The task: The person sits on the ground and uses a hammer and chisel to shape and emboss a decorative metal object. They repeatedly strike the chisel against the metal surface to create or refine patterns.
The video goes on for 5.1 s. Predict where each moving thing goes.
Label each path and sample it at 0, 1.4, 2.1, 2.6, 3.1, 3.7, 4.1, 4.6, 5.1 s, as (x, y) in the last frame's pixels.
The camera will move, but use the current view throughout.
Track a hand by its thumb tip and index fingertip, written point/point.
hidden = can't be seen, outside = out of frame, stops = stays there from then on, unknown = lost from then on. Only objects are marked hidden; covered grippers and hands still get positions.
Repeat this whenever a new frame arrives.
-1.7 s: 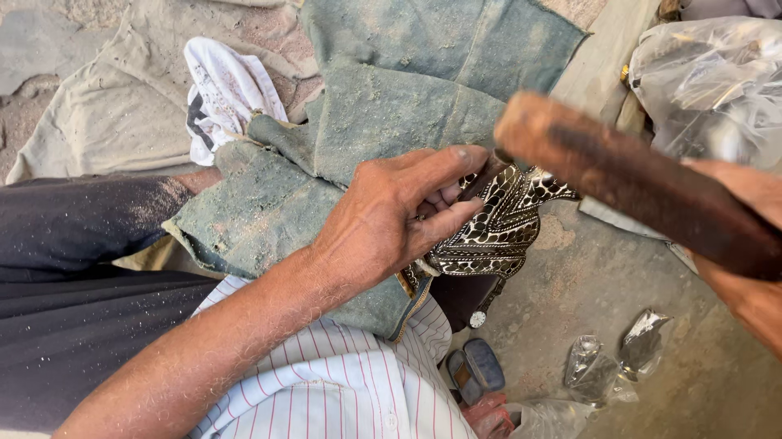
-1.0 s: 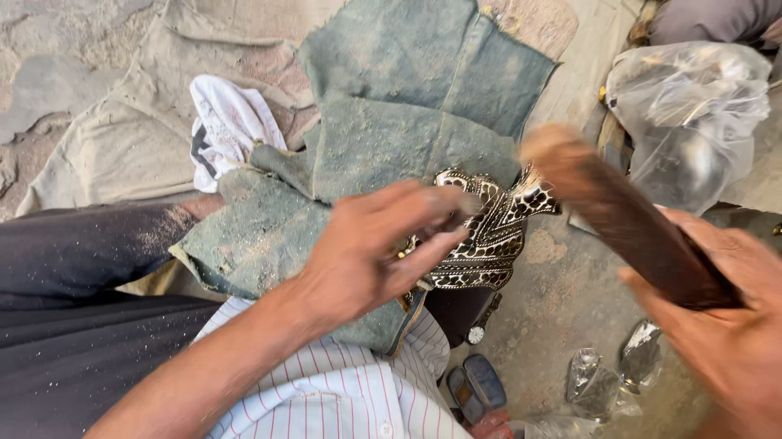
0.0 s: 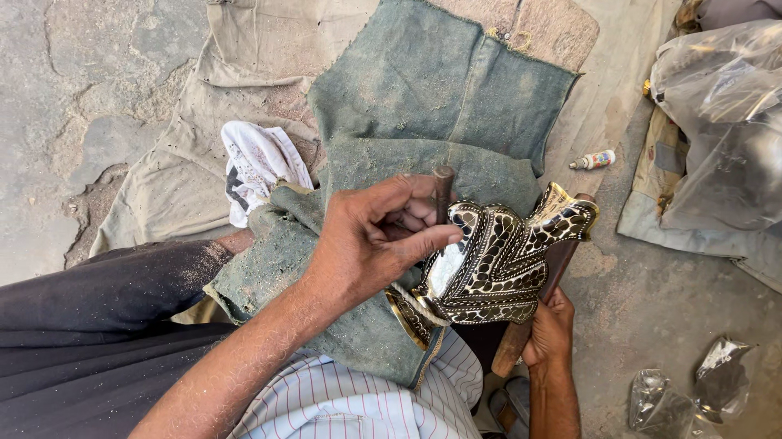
wooden mallet stick: (541, 290) (536, 286) (534, 278) (519, 275) (536, 290) (665, 313) (706, 297) (644, 304) (640, 354)
small metal chisel: (442, 195) (462, 180) (464, 173) (611, 183) (629, 295) (633, 257) (631, 266) (621, 272) (609, 294)
black and gold patterned metal vase: (491, 266) (477, 268) (464, 259) (536, 279) (584, 279) stops
left hand: (450, 236)/(446, 197) (464, 219)/(467, 178) (477, 217)/(477, 190) (608, 208)/(626, 169) (588, 298)/(629, 281) (604, 280)/(636, 246) (603, 285)/(640, 252) (587, 290)/(624, 257) (584, 295)/(618, 283)
right hand: (523, 286)/(526, 276) (520, 287)/(519, 275) (511, 280)/(516, 267) (493, 276)/(503, 265) (514, 293)/(520, 276) (587, 338)/(606, 320) (631, 334)/(654, 311) (596, 341)/(611, 319) (560, 369)/(579, 356)

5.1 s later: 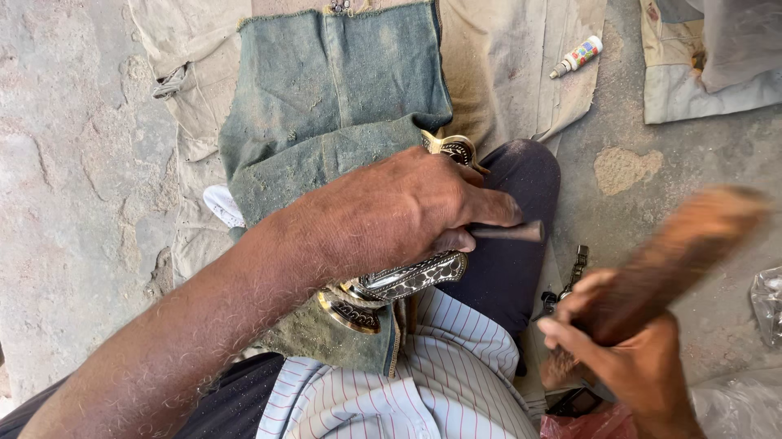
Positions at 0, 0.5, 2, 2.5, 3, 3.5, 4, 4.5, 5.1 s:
wooden mallet stick: (654, 278) (600, 286) (529, 279) (519, 289) (532, 292) (542, 283) (616, 266) (542, 250) (524, 245)
small metal chisel: (507, 232) (520, 206) (268, 228) (314, 293) (292, 250) (354, 242) (390, 249) (382, 237) (388, 233)
black and gold patterned metal vase: (403, 241) (403, 241) (332, 236) (323, 237) (301, 196) stops
left hand: (474, 243)/(518, 214) (482, 213)/(531, 203) (312, 238)/(290, 198) (331, 324)/(320, 308) (274, 279)/(296, 250) (349, 268)/(368, 231) (344, 254)/(385, 222) (348, 256)/(378, 217) (354, 252)/(382, 213)
right hand: (560, 323)/(577, 302) (531, 304)/(547, 292) (497, 282)/(511, 268) (489, 287)/(502, 274) (499, 296)/(514, 281) (499, 338)/(516, 282) (547, 303)/(560, 279) (551, 286)/(572, 260) (553, 275)/(563, 239)

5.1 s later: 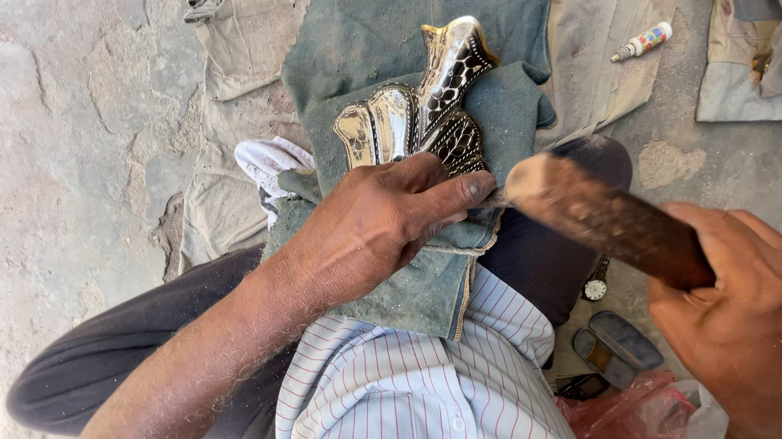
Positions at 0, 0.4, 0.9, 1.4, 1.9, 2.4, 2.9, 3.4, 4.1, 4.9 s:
wooden mallet stick: (617, 226) (614, 214) (711, 180) (610, 199) (638, 215) (705, 276) (677, 225) (612, 232) (607, 238) (600, 230)
small metal chisel: (492, 199) (494, 193) (485, 196) (484, 195) (480, 188) (518, 195) (515, 193) (515, 196) (517, 198) (511, 193)
left hand: (449, 218)/(490, 176) (449, 216)/(488, 174) (448, 219)/(478, 179) (444, 217)/(476, 178) (445, 218)/(467, 173) (468, 207)/(510, 175) (471, 210)/(505, 175) (469, 208)/(507, 172) (459, 199)/(504, 173) (453, 208)/(507, 177)
right hand: (650, 258)/(666, 219) (631, 246)/(646, 208) (616, 240)/(635, 199) (625, 227)/(631, 187) (575, 261)/(594, 222) (590, 312)/(617, 274) (596, 288)/(624, 261) (587, 285)/(618, 271) (592, 286)/(621, 270) (587, 278)/(614, 267)

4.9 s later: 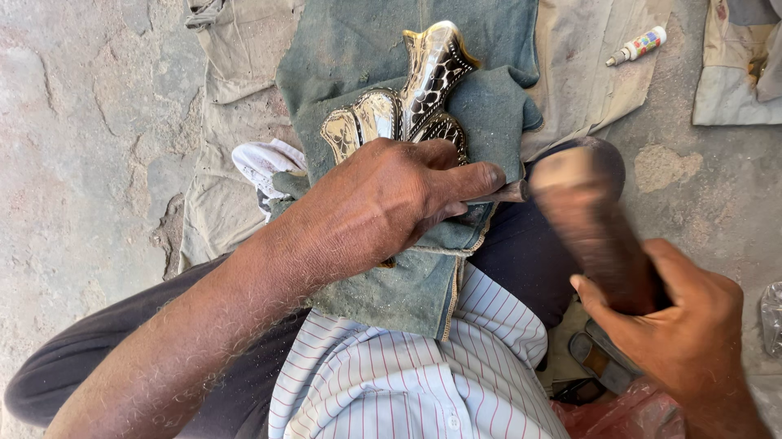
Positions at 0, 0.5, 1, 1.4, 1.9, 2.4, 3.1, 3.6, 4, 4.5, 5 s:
wooden mallet stick: (596, 234) (627, 248) (762, 200) (766, 208) (674, 175) (729, 142) (652, 167) (765, 137) (766, 134) (653, 163) (768, 228)
small metal chisel: (505, 193) (494, 159) (532, 138) (548, 145) (539, 141) (538, 134) (543, 137) (534, 132) (529, 138) (537, 141) (537, 146)
left hand: (447, 206)/(501, 176) (468, 191)/(492, 142) (509, 169)/(533, 118) (508, 171)/(540, 126) (501, 172)/(535, 121) (505, 166)/(537, 114) (504, 163)/(532, 119) (500, 166)/(529, 117) (499, 172)/(524, 125) (497, 172)/(525, 125) (500, 172)/(533, 129)
right hand: (582, 282)/(609, 272) (569, 276)/(585, 243) (658, 251)/(679, 228) (672, 236)/(705, 195) (653, 238)/(669, 203) (661, 242)/(674, 212) (657, 228)/(667, 186) (662, 222)/(677, 184) (652, 211)/(667, 175) (659, 227)/(668, 194) (685, 205)/(713, 200)

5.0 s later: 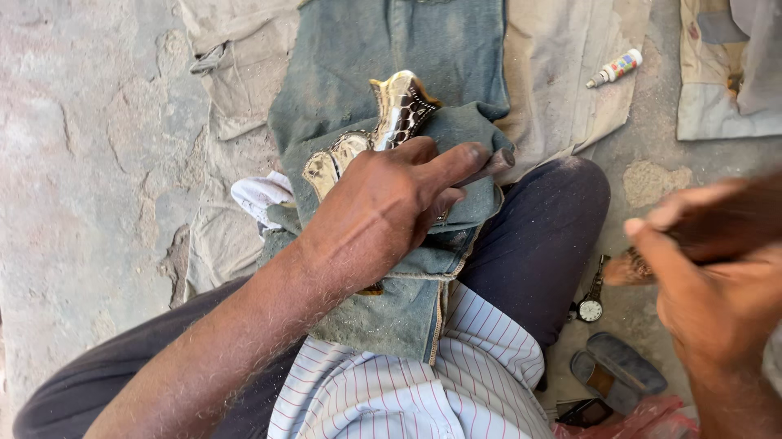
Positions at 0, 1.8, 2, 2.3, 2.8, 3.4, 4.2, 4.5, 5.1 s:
wooden mallet stick: (715, 229) (557, 223) (576, 210) (582, 234) (603, 313) (624, 294) (524, 276) (572, 271) (528, 279)
small metal chisel: (491, 167) hidden hidden hidden (261, 254) (395, 253) (400, 252) (401, 254) (402, 260)
right hand: (641, 212)/(664, 206) (523, 275)/(534, 252) (502, 254)/(512, 231) (462, 220)/(471, 198) (596, 322)/(577, 260) (530, 343)/(555, 298) (522, 330)/(548, 302) (526, 328)/(553, 303) (522, 329)/(544, 306)

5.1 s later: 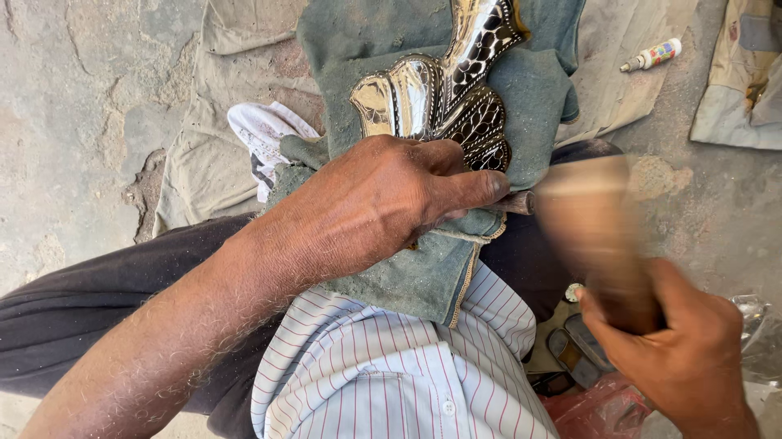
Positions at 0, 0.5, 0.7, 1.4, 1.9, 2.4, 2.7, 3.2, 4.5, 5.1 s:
wooden mallet stick: (599, 246) (642, 246) (675, 242) (626, 241) (584, 245) (683, 295) (712, 227) (738, 206) (611, 202) (631, 178)
small metal chisel: (512, 204) (511, 204) (513, 204) (523, 202) (507, 201) (506, 162) (515, 172) (502, 171) (496, 169) (481, 158)
left hand: (452, 205)/(503, 176) (445, 204)/(506, 181) (444, 208)/(506, 182) (452, 195)/(510, 176) (461, 192)/(514, 173) (484, 188)/(510, 142) (465, 195)/(503, 149) (461, 202)/(500, 149) (462, 193)/(499, 149) (458, 188)/(476, 140)
right hand: (583, 297)/(614, 276) (586, 289)/(615, 269) (591, 290)/(624, 274) (589, 289)/(616, 267) (568, 287)/(592, 273) (590, 308)/(621, 269) (613, 279)/(639, 249) (658, 250)/(684, 222) (642, 240)/(669, 208) (659, 243)/(685, 209)

